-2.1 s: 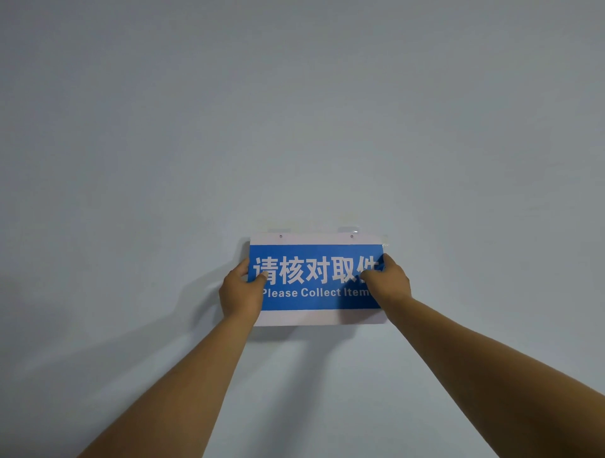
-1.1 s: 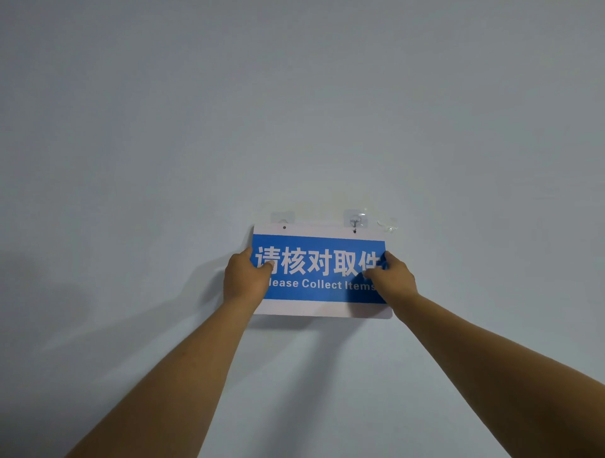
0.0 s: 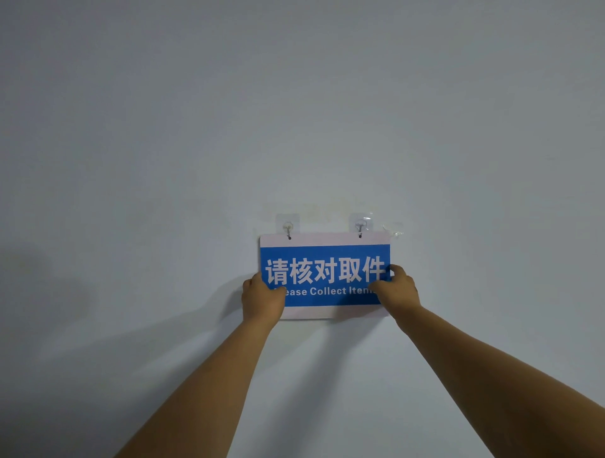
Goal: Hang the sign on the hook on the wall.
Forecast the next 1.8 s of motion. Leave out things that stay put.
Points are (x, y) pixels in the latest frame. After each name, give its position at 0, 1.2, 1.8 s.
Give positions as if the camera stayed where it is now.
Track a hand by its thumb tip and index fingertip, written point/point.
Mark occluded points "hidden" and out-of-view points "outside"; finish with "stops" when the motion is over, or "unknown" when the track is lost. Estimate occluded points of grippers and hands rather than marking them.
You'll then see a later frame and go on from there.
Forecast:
left hand: (283, 290)/(275, 277) (271, 292)/(272, 284) (272, 297)/(269, 290)
right hand: (371, 285)/(385, 269) (373, 296)/(385, 282) (368, 297)/(383, 281)

